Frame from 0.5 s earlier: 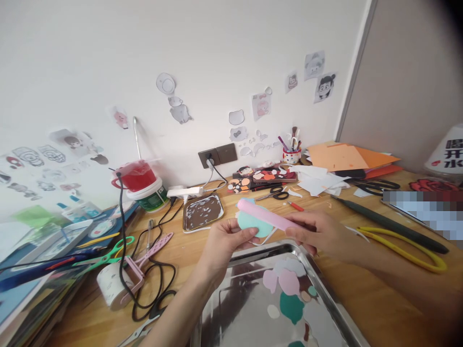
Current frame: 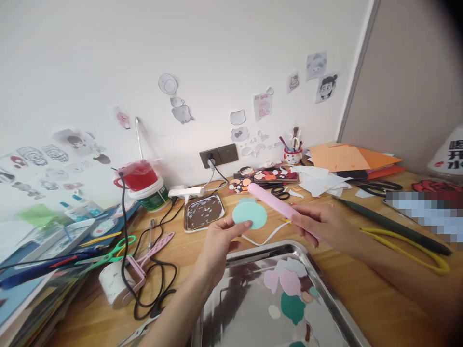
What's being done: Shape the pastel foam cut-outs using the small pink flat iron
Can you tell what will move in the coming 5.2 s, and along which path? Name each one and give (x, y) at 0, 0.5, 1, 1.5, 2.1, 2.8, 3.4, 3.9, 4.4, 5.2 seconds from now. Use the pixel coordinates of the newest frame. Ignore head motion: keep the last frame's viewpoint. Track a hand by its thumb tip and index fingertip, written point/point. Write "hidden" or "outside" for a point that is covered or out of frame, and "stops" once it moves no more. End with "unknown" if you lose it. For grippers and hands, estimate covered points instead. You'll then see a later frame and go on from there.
mint green foam circle: (250, 215) (251, 218) (253, 221) (250, 215) (255, 219) (252, 213) (256, 216) (262, 221) (262, 219) (259, 217)
small pink flat iron: (287, 211) (280, 222) (282, 220) (286, 213) (283, 219) (290, 213) (285, 218) (283, 226) (282, 229) (286, 220)
left hand: (250, 224)/(250, 221) (261, 230)/(262, 231) (254, 224)/(255, 224) (249, 222)/(249, 221) (258, 228)/(259, 227) (249, 223)/(247, 228) (251, 224)/(251, 227) (259, 227)/(255, 235) (258, 226)/(254, 234) (255, 225)/(252, 231)
right hand: (292, 217)/(295, 228) (286, 226)/(292, 242) (288, 226)/(289, 237) (291, 219)/(290, 228) (289, 226)/(287, 235) (290, 215)/(298, 232) (287, 221)/(299, 239) (285, 225)/(292, 246) (283, 230)/(292, 250) (286, 220)/(296, 239)

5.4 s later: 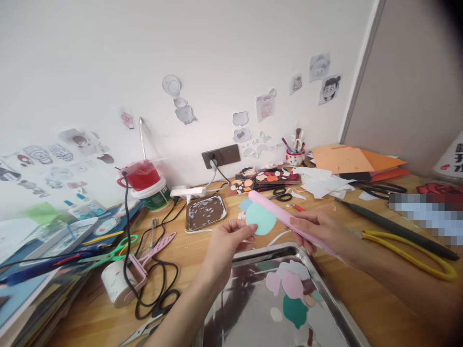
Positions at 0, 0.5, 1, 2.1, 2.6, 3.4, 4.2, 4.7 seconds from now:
mint green foam circle: (261, 218) (258, 213) (264, 222) (267, 219) (260, 214) (264, 216) (227, 206) (220, 208)
small pink flat iron: (290, 221) (294, 211) (294, 211) (283, 230) (295, 210) (284, 224) (282, 208) (263, 182)
left hand: (256, 226)/(253, 232) (253, 223)/(252, 228) (246, 221)/(248, 215) (261, 227)/(257, 229) (254, 224)/(250, 224) (259, 228)/(255, 229) (219, 209)/(217, 199) (212, 208)/(208, 203)
right hand: (290, 220)/(298, 240) (299, 210)/(294, 230) (298, 211)/(294, 230) (285, 234)/(288, 245) (295, 212)/(301, 227) (288, 228)/(285, 237) (286, 212)/(292, 234) (264, 178)/(256, 192)

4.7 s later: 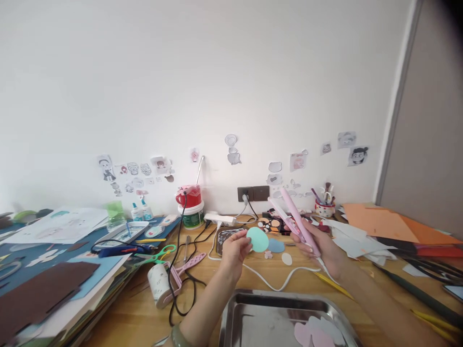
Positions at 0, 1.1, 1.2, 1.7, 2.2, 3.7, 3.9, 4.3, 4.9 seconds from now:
mint green foam circle: (258, 239) (271, 227) (272, 228) (269, 225) (276, 227) (281, 228) (280, 228) (277, 221) (277, 225)
small pink flat iron: (300, 225) (292, 237) (292, 236) (293, 234) (291, 236) (294, 234) (303, 225) (307, 222) (304, 227)
left hand: (252, 237)/(248, 232) (260, 221)/(257, 222) (264, 223)/(261, 224) (269, 229)/(267, 230) (276, 232)/(269, 234) (277, 233)/(275, 235) (276, 232)/(273, 233) (271, 227)/(270, 227) (270, 227)/(264, 222)
right hand: (301, 222)/(293, 232) (292, 236)/(293, 253) (292, 235)/(294, 253) (296, 235)/(299, 252) (294, 238)/(291, 249) (300, 236)/(299, 249) (308, 228)/(312, 243) (312, 222)/(310, 239) (309, 227)/(312, 248)

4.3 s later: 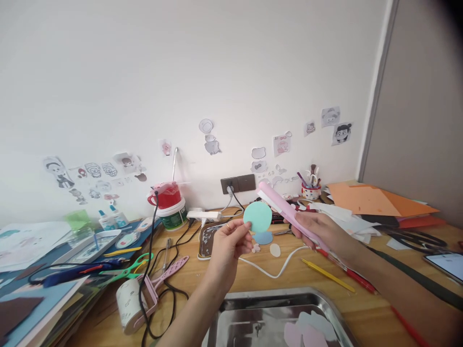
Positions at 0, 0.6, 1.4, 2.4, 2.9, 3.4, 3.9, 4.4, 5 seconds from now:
mint green foam circle: (258, 217) (257, 221) (256, 224) (260, 231) (258, 226) (259, 230) (255, 226) (258, 226) (256, 222)
small pink flat iron: (291, 214) (287, 220) (283, 224) (282, 229) (282, 228) (279, 233) (290, 219) (280, 231) (292, 217)
left hand: (250, 225)/(250, 225) (249, 225)/(243, 218) (261, 233)/(256, 228) (266, 237)/(263, 233) (257, 231)/(259, 230) (267, 239)/(264, 234) (258, 232)/(257, 229) (262, 234)/(261, 231) (255, 232)/(254, 229)
right hand: (296, 214)/(295, 233) (293, 220)/(297, 244) (288, 227)/(293, 242) (288, 233)/(285, 242) (289, 232)/(285, 238) (285, 238)/(277, 239) (293, 223)/(296, 235) (285, 236)/(276, 236) (295, 222)/(297, 235)

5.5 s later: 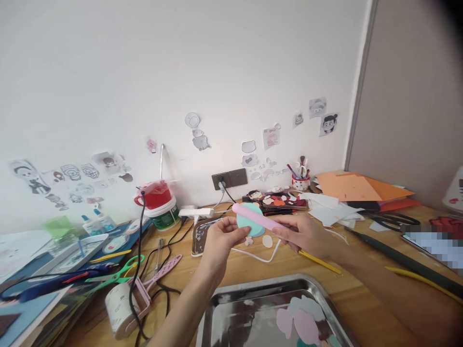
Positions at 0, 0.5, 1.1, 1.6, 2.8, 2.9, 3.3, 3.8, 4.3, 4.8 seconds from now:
small pink flat iron: (271, 225) (276, 217) (274, 219) (274, 219) (271, 225) (271, 224) (273, 218) (268, 227) (273, 218) (279, 211)
left hand: (252, 227)/(245, 226) (245, 225)/(244, 225) (254, 232)/(252, 228) (246, 227)/(243, 225) (251, 229)/(251, 229) (256, 234)/(255, 230) (251, 230)/(249, 229) (248, 226)/(248, 228) (248, 225)/(247, 227) (240, 221)/(238, 220)
right hand: (275, 228)/(271, 235) (280, 218)/(281, 230) (278, 219)/(281, 233) (278, 223)/(274, 230) (275, 230)/(268, 232) (275, 229)/(267, 231) (276, 222)/(275, 232) (271, 231)/(264, 233) (275, 222)/(278, 234) (282, 212)/(285, 226)

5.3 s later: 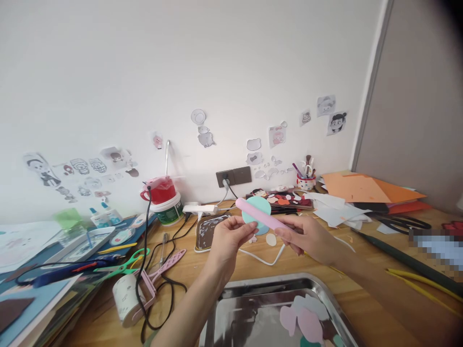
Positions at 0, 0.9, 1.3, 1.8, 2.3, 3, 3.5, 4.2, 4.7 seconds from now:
mint green foam circle: (256, 213) (253, 207) (254, 207) (266, 214) (264, 212) (254, 210) (252, 208) stops
small pink flat iron: (273, 223) (286, 206) (277, 216) (274, 225) (276, 218) (275, 223) (284, 208) (275, 221) (286, 206)
left hand: (256, 224)/(251, 223) (248, 218)/(249, 217) (251, 219)/(250, 220) (260, 226)/(259, 229) (264, 226)/(263, 231) (257, 224)/(253, 227) (254, 222)/(251, 226) (253, 221)/(250, 218) (248, 219)/(246, 220)
right hand: (277, 230)/(269, 230) (289, 209)/(291, 223) (280, 222)/(275, 225) (278, 229)/(278, 238) (279, 222)/(282, 235) (279, 227)/(273, 235) (289, 212)/(293, 228) (282, 228)/(270, 224) (291, 211)/(293, 223)

